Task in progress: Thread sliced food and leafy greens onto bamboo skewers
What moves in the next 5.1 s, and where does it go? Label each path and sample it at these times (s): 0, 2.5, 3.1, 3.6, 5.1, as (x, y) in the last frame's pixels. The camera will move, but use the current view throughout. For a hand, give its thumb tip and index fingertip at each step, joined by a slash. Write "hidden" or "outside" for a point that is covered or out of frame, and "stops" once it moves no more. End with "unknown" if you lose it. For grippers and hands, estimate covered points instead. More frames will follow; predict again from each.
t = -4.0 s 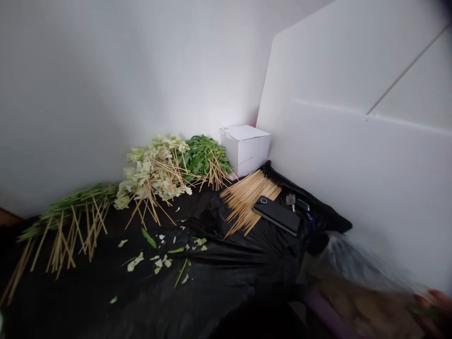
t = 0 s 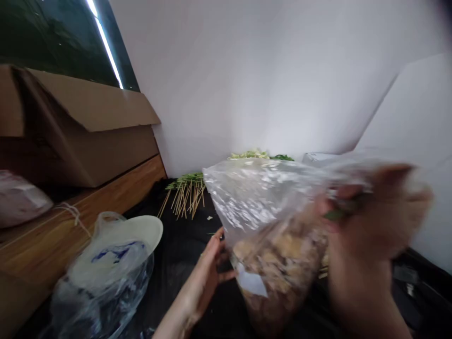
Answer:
clear plastic bag of potato slices: (275, 247) (229, 230) (231, 233) (221, 239) (228, 248)
left hand: (217, 238)/(230, 228) (232, 240)/(229, 223) (232, 238)/(228, 225) (175, 230)/(171, 231) (203, 230)/(199, 224)

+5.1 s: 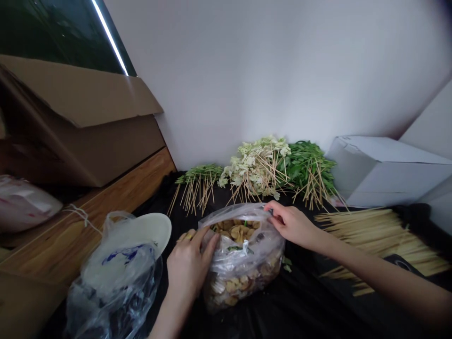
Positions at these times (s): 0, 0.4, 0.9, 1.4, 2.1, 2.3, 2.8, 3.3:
clear plastic bag of potato slices: (242, 256) (242, 256) (246, 269) (250, 271) (253, 281) (252, 276) (252, 271) (254, 272)
left hand: (213, 236)/(208, 226) (207, 248)/(205, 234) (215, 242)/(215, 229) (248, 284)/(255, 271) (220, 261)/(232, 248) (240, 234)/(247, 228) (223, 229)/(225, 226) (227, 229)/(226, 226)
right hand: (270, 217)/(263, 210) (264, 217)/(255, 212) (266, 252)/(259, 232) (260, 274)/(244, 257) (251, 253)/(244, 252) (269, 248)/(256, 240) (284, 238)/(267, 230) (287, 243)/(270, 231)

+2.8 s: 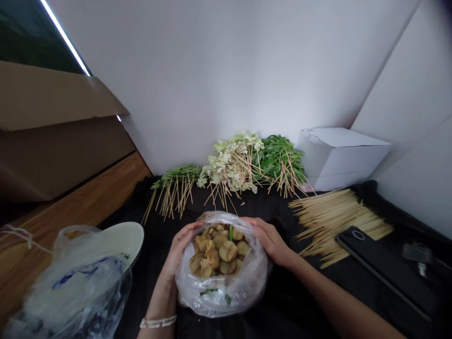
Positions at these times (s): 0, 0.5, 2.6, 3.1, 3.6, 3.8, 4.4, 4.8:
bamboo skewer: hidden hidden (305, 197) (289, 225) (252, 223) (245, 238) (254, 227) (255, 232)
round potato slice: hidden hidden (230, 261) (230, 260) (230, 249) (231, 242) (202, 226) (191, 219)
left hand: (195, 227)/(199, 225) (198, 227)/(200, 224) (185, 228)/(189, 225) (223, 259)/(227, 245) (233, 255)/(232, 248) (234, 248)/(234, 241) (201, 228)/(194, 226) (191, 223)/(187, 218)
right hand: (254, 227)/(240, 222) (257, 231)/(243, 223) (305, 204)/(298, 201) (277, 212)/(271, 209) (245, 226)/(238, 230) (233, 246)/(230, 239) (250, 229)/(242, 234) (253, 236)/(237, 231)

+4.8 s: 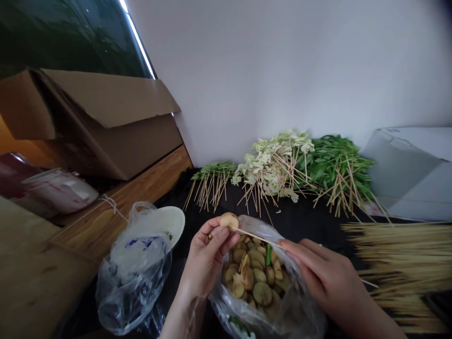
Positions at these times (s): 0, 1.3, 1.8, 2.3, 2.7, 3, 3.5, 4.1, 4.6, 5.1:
bamboo skewer: (300, 255) (299, 257) (300, 254) (302, 250) (304, 247) (303, 247) (302, 245) (301, 245) (300, 250) (299, 250)
round potato slice: (229, 221) (238, 227) (238, 271) (259, 257) (276, 232) (274, 233) (275, 231) (275, 233) (268, 236) (268, 236)
round potato slice: hidden hidden hidden hidden hidden hidden (258, 255) (233, 223) stops
left hand: (231, 229)/(226, 221) (235, 237)/(237, 226) (228, 267)/(229, 250) (256, 281)/(258, 257) (244, 254)/(250, 250) (251, 258)/(262, 247) (251, 251)/(261, 253) (231, 227)/(228, 223) (234, 229)/(230, 225) (233, 232)/(232, 228)

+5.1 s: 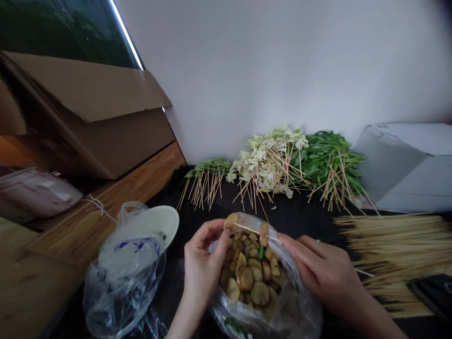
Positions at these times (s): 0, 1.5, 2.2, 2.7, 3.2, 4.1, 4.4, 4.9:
bamboo skewer: (295, 247) (293, 249) (292, 250) (291, 253) (292, 254) (299, 243) (301, 243) (310, 257)
round potato slice: (264, 234) (263, 238) (264, 240) (260, 243) (258, 244) (266, 230) (266, 228) (248, 230)
round potato slice: (231, 223) (224, 228) (220, 227) (223, 229) (225, 232) (221, 228) (255, 247) (250, 248)
left hand: (229, 230)/(228, 227) (224, 224)/(224, 212) (218, 226)/(220, 214) (224, 225)/(222, 215) (231, 231)/(220, 214) (226, 228)/(220, 213) (249, 244)/(252, 240) (247, 233)/(246, 227)
right hand: (294, 251)/(279, 240) (295, 255)/(278, 244) (296, 258)/(279, 245) (295, 259)/(277, 246) (290, 258)/(274, 247) (295, 248)/(287, 235) (297, 246)/(287, 232) (289, 257)/(279, 242)

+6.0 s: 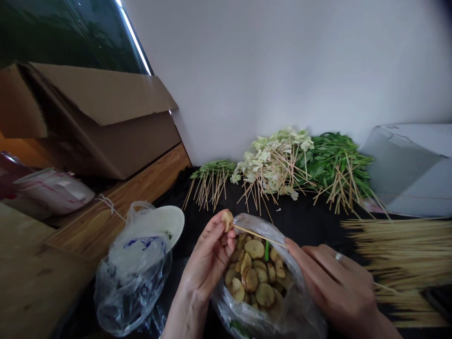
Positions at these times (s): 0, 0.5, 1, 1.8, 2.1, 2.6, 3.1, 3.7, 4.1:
bamboo skewer: (305, 255) (303, 255) (303, 256) (299, 255) (305, 246) (307, 244) (303, 250) (300, 253) (300, 253)
round potato slice: (227, 220) (226, 223) (233, 227) (257, 236) (266, 226) (271, 225) (264, 233) (260, 236) (260, 236)
round potato slice: hidden hidden hidden hidden hidden (245, 228) (228, 222) (229, 227) (224, 225)
left hand: (229, 224)/(225, 214) (232, 226)/(224, 214) (241, 231)/(233, 219) (253, 240)/(235, 207) (250, 245)/(253, 235) (251, 233)/(253, 231) (229, 222)/(231, 215) (232, 224)/(229, 222) (230, 221)/(228, 225)
right hand: (302, 266)/(287, 244) (300, 268)/(283, 247) (301, 264)/(282, 247) (300, 259)/(284, 246) (306, 251)/(291, 237) (310, 250)/(295, 239) (304, 259)/(288, 243) (303, 261)/(284, 245) (303, 261)/(285, 246)

